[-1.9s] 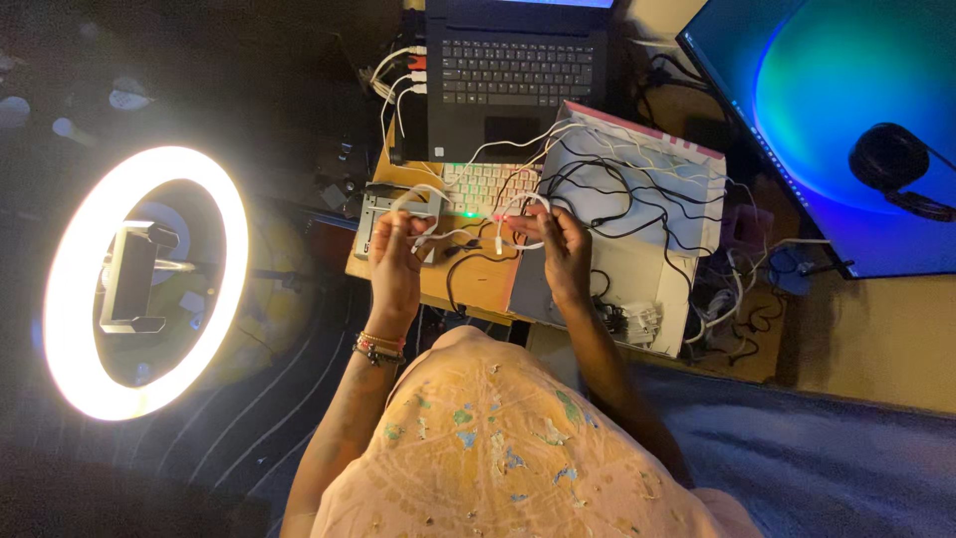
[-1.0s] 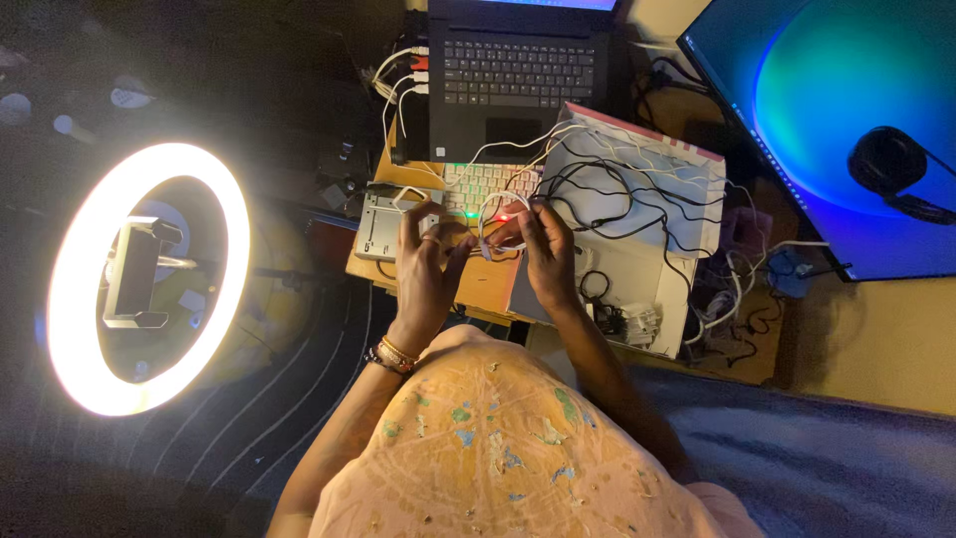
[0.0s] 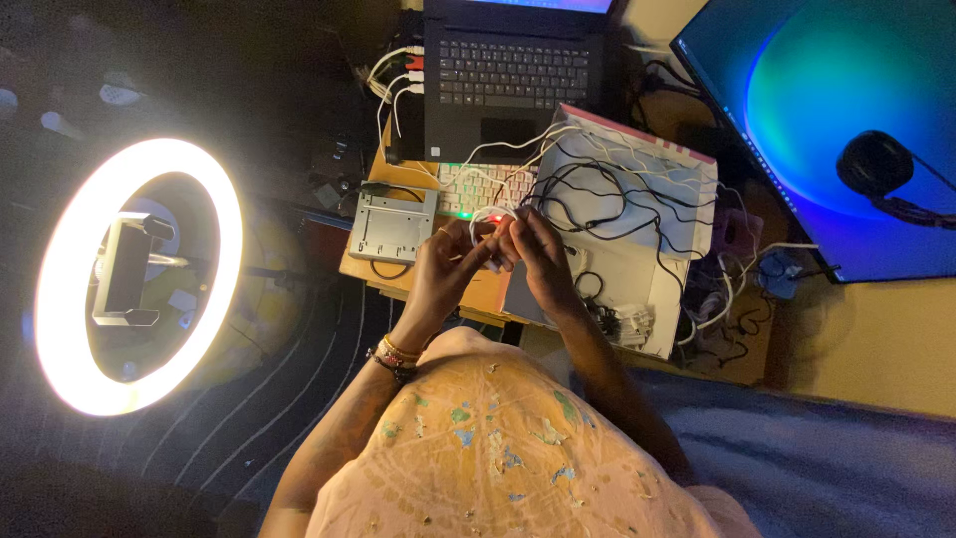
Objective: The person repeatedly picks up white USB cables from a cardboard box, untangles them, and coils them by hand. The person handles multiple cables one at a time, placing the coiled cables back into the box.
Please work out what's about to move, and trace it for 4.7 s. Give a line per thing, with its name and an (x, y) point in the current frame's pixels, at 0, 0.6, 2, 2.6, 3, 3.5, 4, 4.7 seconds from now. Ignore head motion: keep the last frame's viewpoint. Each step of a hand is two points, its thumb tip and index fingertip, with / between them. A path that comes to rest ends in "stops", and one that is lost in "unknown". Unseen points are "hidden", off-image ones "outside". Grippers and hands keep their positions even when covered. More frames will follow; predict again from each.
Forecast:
white USB cable: (487, 221) (471, 229) (453, 224) (468, 224) (471, 239) (474, 229) (477, 249) (465, 241)
left hand: (489, 246)/(492, 239) (472, 229)/(476, 223) (461, 232)/(450, 191) (462, 232)/(458, 197) (445, 223)/(450, 220) (475, 247)/(475, 234) (421, 228)/(419, 224) (435, 234)/(431, 227)
right hand: (517, 223)/(503, 235) (492, 261)/(484, 227) (468, 231)/(473, 218) (491, 244)/(486, 241) (559, 249)/(522, 244) (484, 250)/(477, 251) (533, 255)/(529, 251) (503, 228)/(482, 230)

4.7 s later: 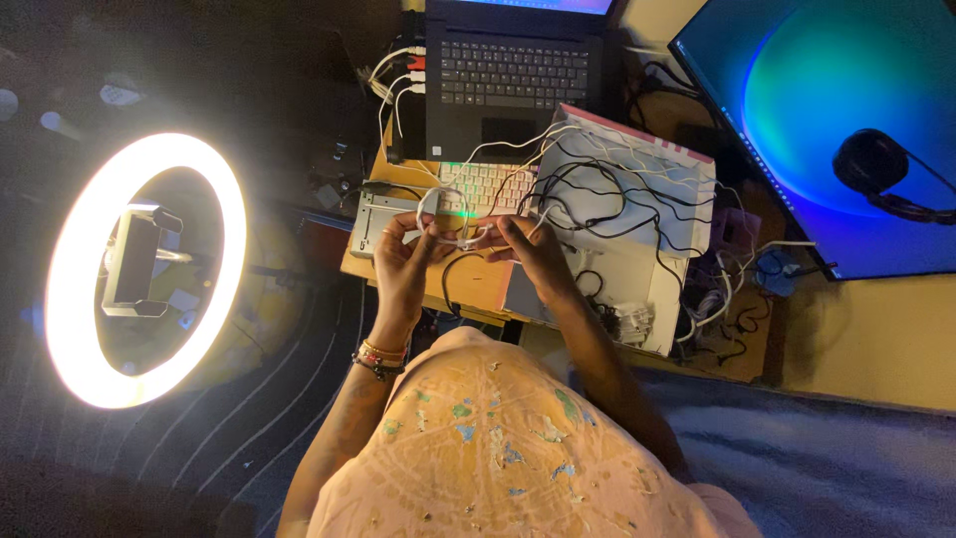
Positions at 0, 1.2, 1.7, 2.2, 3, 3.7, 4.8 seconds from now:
white USB cable: (465, 236) (468, 241) (478, 238) (487, 245) (488, 249) (490, 238) (481, 230)
left hand: (434, 228)/(431, 222) (429, 228)/(454, 223) (460, 254)/(468, 231) (456, 247)/(471, 226) (464, 247)/(463, 241) (449, 232)/(448, 224) (465, 253)/(428, 264)
right hand: (502, 223)/(481, 224) (507, 220)/(496, 221) (488, 244)/(483, 229) (492, 253)/(488, 228) (488, 238)/(488, 227) (507, 249)/(482, 245) (506, 223)/(498, 207)

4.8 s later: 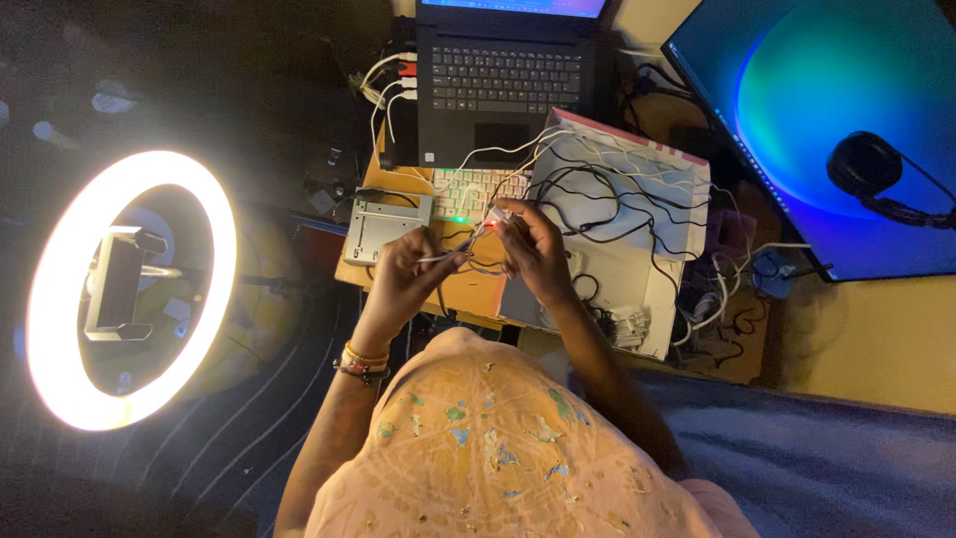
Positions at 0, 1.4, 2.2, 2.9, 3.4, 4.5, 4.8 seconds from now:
white USB cable: (478, 235) (493, 236) (544, 208) (507, 206) (504, 201) (456, 210) (462, 223)
left hand: (463, 258)/(425, 269) (490, 238)/(476, 225) (388, 196)/(398, 191) (445, 238)/(438, 229) (470, 229)/(462, 206) (473, 228)/(464, 214) (424, 200)/(426, 195)
right hand: (502, 227)/(495, 212) (506, 201)/(497, 189) (581, 189)/(567, 178) (560, 189)/(534, 181) (538, 192)/(513, 180) (475, 223)/(482, 213) (501, 254)/(493, 253)

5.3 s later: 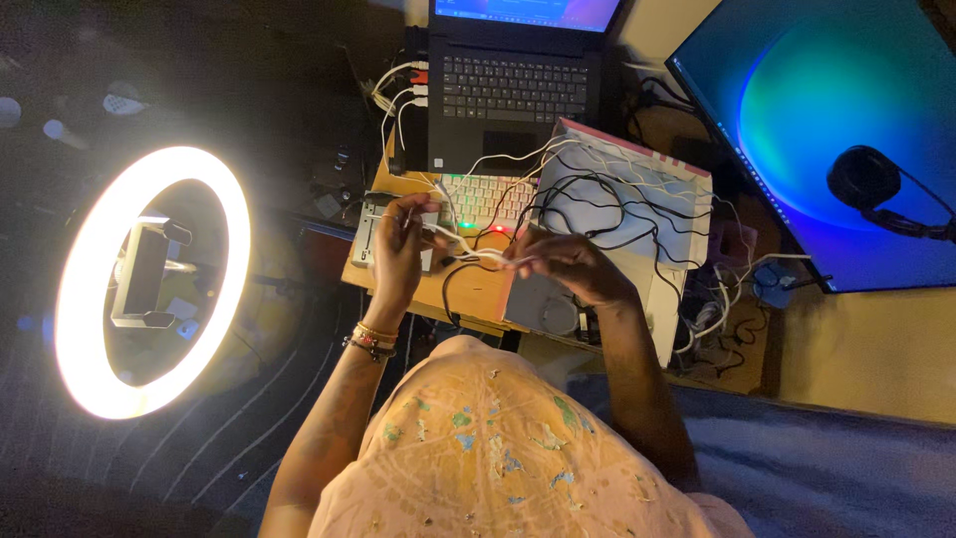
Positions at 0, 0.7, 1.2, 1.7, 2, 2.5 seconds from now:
white USB cable: (475, 251) (481, 254) (504, 269) (446, 263) (451, 248) (458, 266)
left hand: (419, 219)/(427, 199) (464, 234)/(474, 213) (393, 226)/(393, 197) (415, 223)/(411, 193) (433, 226)/(428, 196) (434, 236)/(440, 227)
right hand: (545, 267)/(517, 267) (486, 248)/(477, 234) (588, 217)/(579, 210) (498, 244)/(481, 236) (479, 240)/(474, 235) (459, 251)/(449, 236)

